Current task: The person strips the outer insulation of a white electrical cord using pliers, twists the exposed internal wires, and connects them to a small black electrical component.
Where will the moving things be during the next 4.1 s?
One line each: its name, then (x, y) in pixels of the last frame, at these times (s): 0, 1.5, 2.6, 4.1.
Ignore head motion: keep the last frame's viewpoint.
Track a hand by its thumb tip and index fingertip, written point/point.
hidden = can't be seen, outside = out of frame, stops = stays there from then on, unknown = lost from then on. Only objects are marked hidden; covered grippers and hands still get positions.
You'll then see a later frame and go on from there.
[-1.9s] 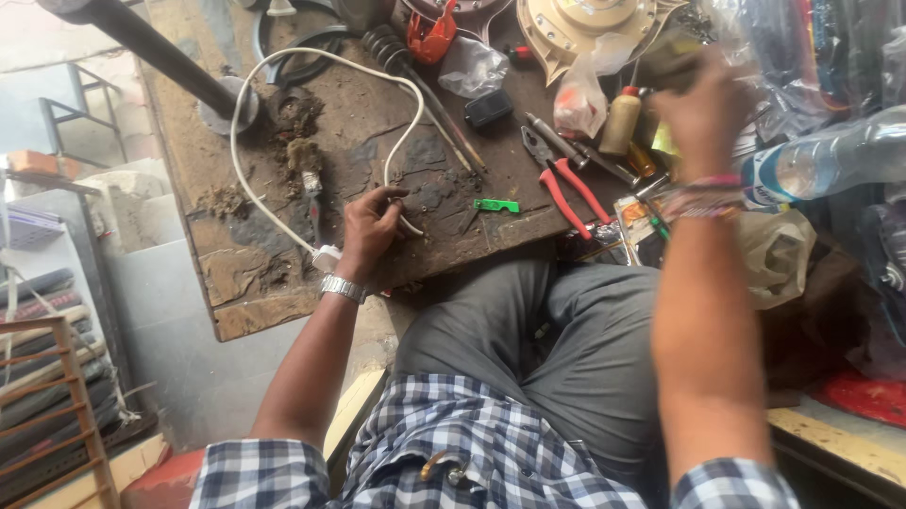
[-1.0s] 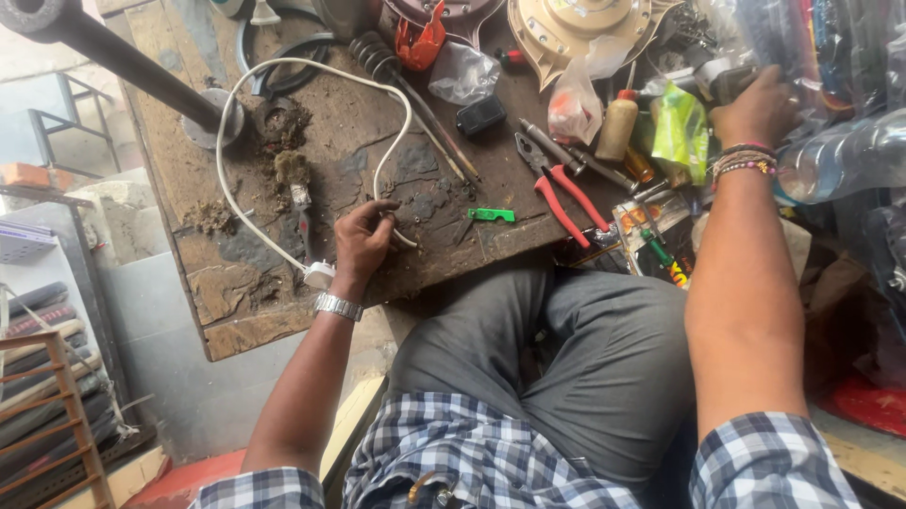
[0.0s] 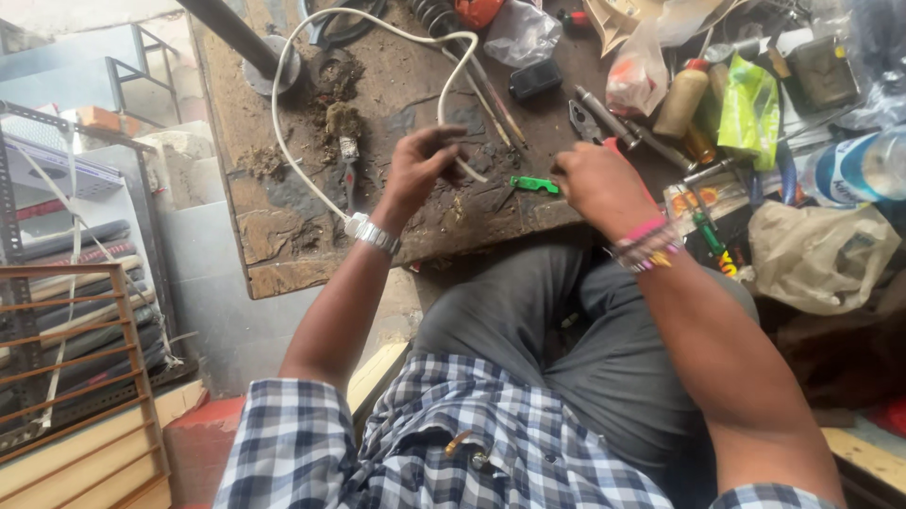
white electrical cord with plug: (328, 11) (323, 23) (328, 22) (312, 28)
small green cutter knife: (531, 184) (481, 165) (481, 165) (499, 177)
left hand: (453, 147)/(462, 132) (475, 160)/(466, 148) stops
right hand: (558, 182)/(560, 171) (495, 182)/(485, 164) (497, 182)/(485, 164) (511, 189)/(502, 181)

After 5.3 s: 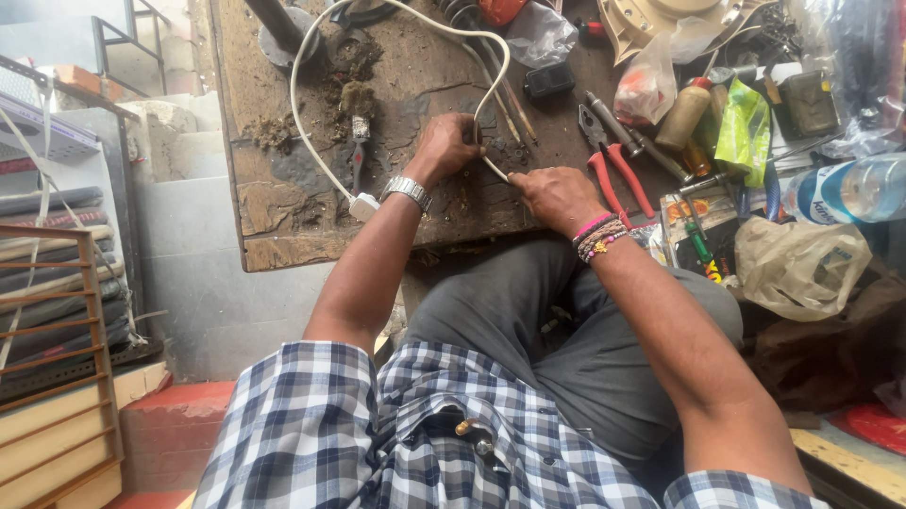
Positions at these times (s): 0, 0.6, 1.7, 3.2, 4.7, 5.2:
white electrical cord with plug: (340, 4) outside (314, 13) (305, 25) (309, 13) outside
small green cutter knife: (508, 177) (531, 161) (481, 147) (503, 172) (567, 129) (567, 129)
left hand: (483, 151)/(476, 147) (478, 147)/(471, 139) (474, 147)/(468, 135) (476, 147)/(469, 140) (452, 130)/(446, 127) (508, 173)/(497, 184)
right hand: (524, 191)/(515, 180) (547, 175)/(536, 157) (496, 163)/(482, 147) (514, 187)/(506, 174) (504, 200)/(501, 187) (556, 132)/(553, 129)

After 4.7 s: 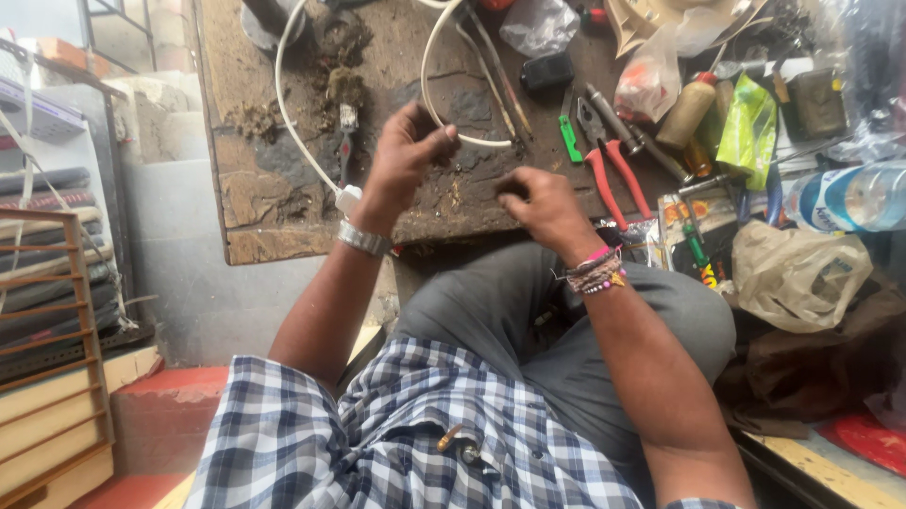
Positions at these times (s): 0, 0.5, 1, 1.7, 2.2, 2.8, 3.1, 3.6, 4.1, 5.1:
white electrical cord with plug: (299, 9) outside (333, 10) (330, 4) outside outside outside outside outside outside
left hand: (451, 130)/(445, 126) (508, 175)/(497, 186) (536, 135)/(538, 130) (535, 134)/(534, 130) (540, 138)/(538, 131) (551, 135)/(548, 135) (553, 130)/(554, 132) (540, 125)/(549, 141) (534, 149)/(524, 158) (520, 110)/(509, 140)
right hand: (504, 201)/(502, 188) (559, 133)/(555, 130) (559, 126)/(553, 117) (562, 127)/(555, 120) (549, 132)/(562, 123) (572, 127)/(566, 119) (570, 130)/(563, 124) (563, 136)/(558, 129) (554, 145)/(543, 139) (548, 136)/(533, 127)

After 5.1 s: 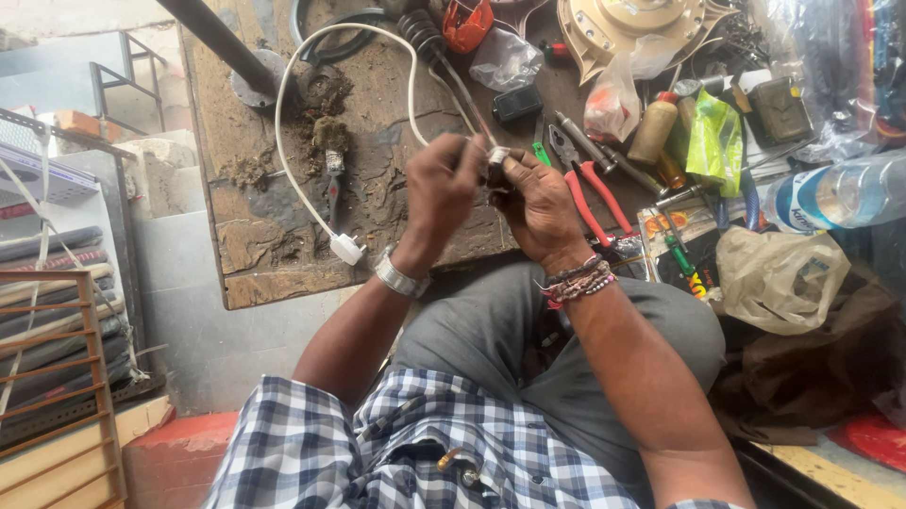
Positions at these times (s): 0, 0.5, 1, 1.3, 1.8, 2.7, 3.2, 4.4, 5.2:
white electrical cord with plug: (337, 27) (331, 24) (329, 8) (342, 13) (335, 26) (353, 21) (328, 29) (314, 24) (318, 24)
red-handled pliers: (579, 173) (579, 173) (579, 173) (579, 173) (579, 173) (579, 173) (577, 179) (502, 162) (587, 181)
short piece of white insulation: hidden hidden hidden hidden hidden hidden (508, 133) (505, 86) (576, 136)
left hand: (481, 138)/(474, 166) (475, 147)/(468, 160) (440, 84)/(449, 101) (349, 86)/(368, 93) (493, 154)/(476, 160) (482, 169)/(483, 163) (467, 140)/(454, 151) (461, 116)/(447, 127) (456, 131)/(441, 130)
right hand: (511, 160)/(497, 152) (494, 151)/(489, 179) (492, 146)/(489, 178) (561, 125)/(544, 149) (508, 163)/(495, 196) (559, 167)/(553, 174) (569, 213)/(592, 177) (515, 212)/(503, 179) (586, 219)/(601, 187)

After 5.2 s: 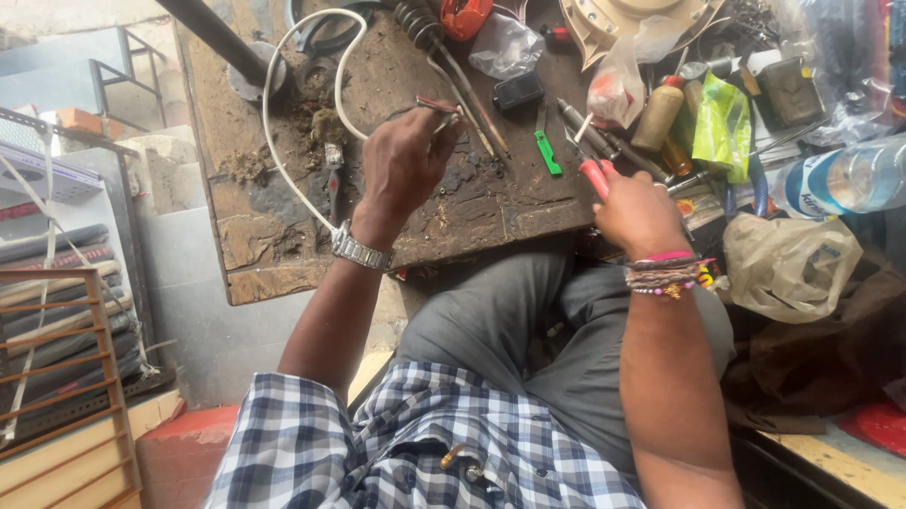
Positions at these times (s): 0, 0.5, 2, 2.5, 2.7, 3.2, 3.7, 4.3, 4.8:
white electrical cord with plug: (320, 13) (327, 19) (349, 22) (355, 20) (360, 18) (360, 14) (357, 14) (362, 12) (380, 11)
red-handled pliers: (593, 171) (636, 135) (524, 153) (532, 150) (534, 148) (538, 152) (531, 153) (538, 161) (541, 176)
short piece of white insulation: (583, 127) (588, 147) stops
left hand: (460, 122)/(445, 121) (462, 142)/(457, 153) (480, 116)/(472, 125) (486, 110)/(475, 118) (486, 113)/(478, 119) (487, 118)/(487, 119) (475, 114)/(489, 117) (475, 112)/(458, 127) (440, 112)/(442, 127)
right hand: (593, 212)/(609, 180) (624, 190)/(627, 165) (514, 202)/(514, 187) (515, 199)/(517, 180) (517, 199)/(521, 171) (516, 196)/(519, 161) (516, 197)/(510, 179) (530, 191)/(512, 197) (549, 196)/(509, 215)

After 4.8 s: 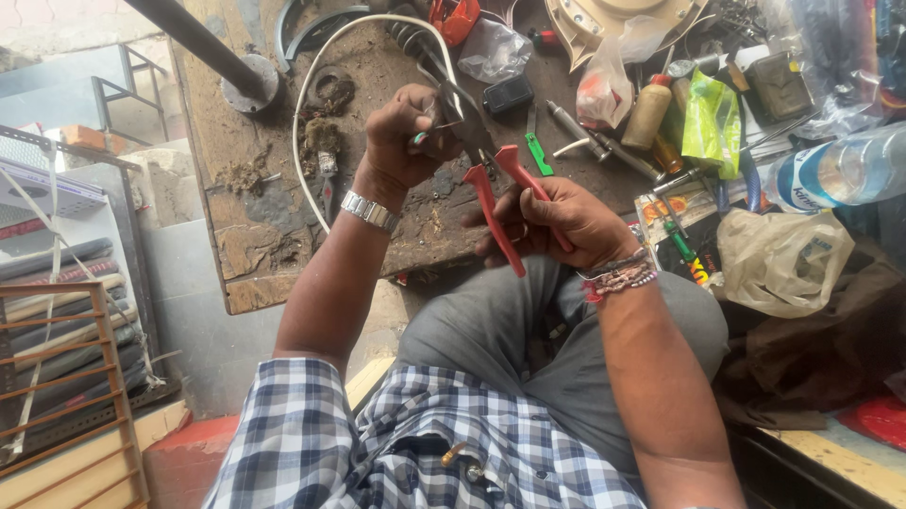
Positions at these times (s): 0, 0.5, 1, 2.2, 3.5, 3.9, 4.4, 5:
white electrical cord with plug: (361, 20) (342, 18) (344, 34) (335, 26) (340, 45) (344, 24) stops
red-handled pliers: (490, 165) (523, 142) (558, 121) (523, 143) (503, 154) (521, 145) (541, 135) (524, 141)
left hand: (424, 115)/(427, 130) (508, 131)/(478, 132) (518, 155)/(487, 159) (486, 112)/(486, 114) (440, 110)/(450, 105) (514, 124)/(482, 120) (477, 106)/(475, 105) (487, 111)/(487, 108)
right hand: (534, 194)/(497, 214) (506, 175)/(504, 164) (537, 143)/(533, 139) (511, 188)/(509, 169) (548, 178)/(504, 197) (518, 180)/(507, 170) (527, 179)/(527, 160) (513, 187)/(516, 162)

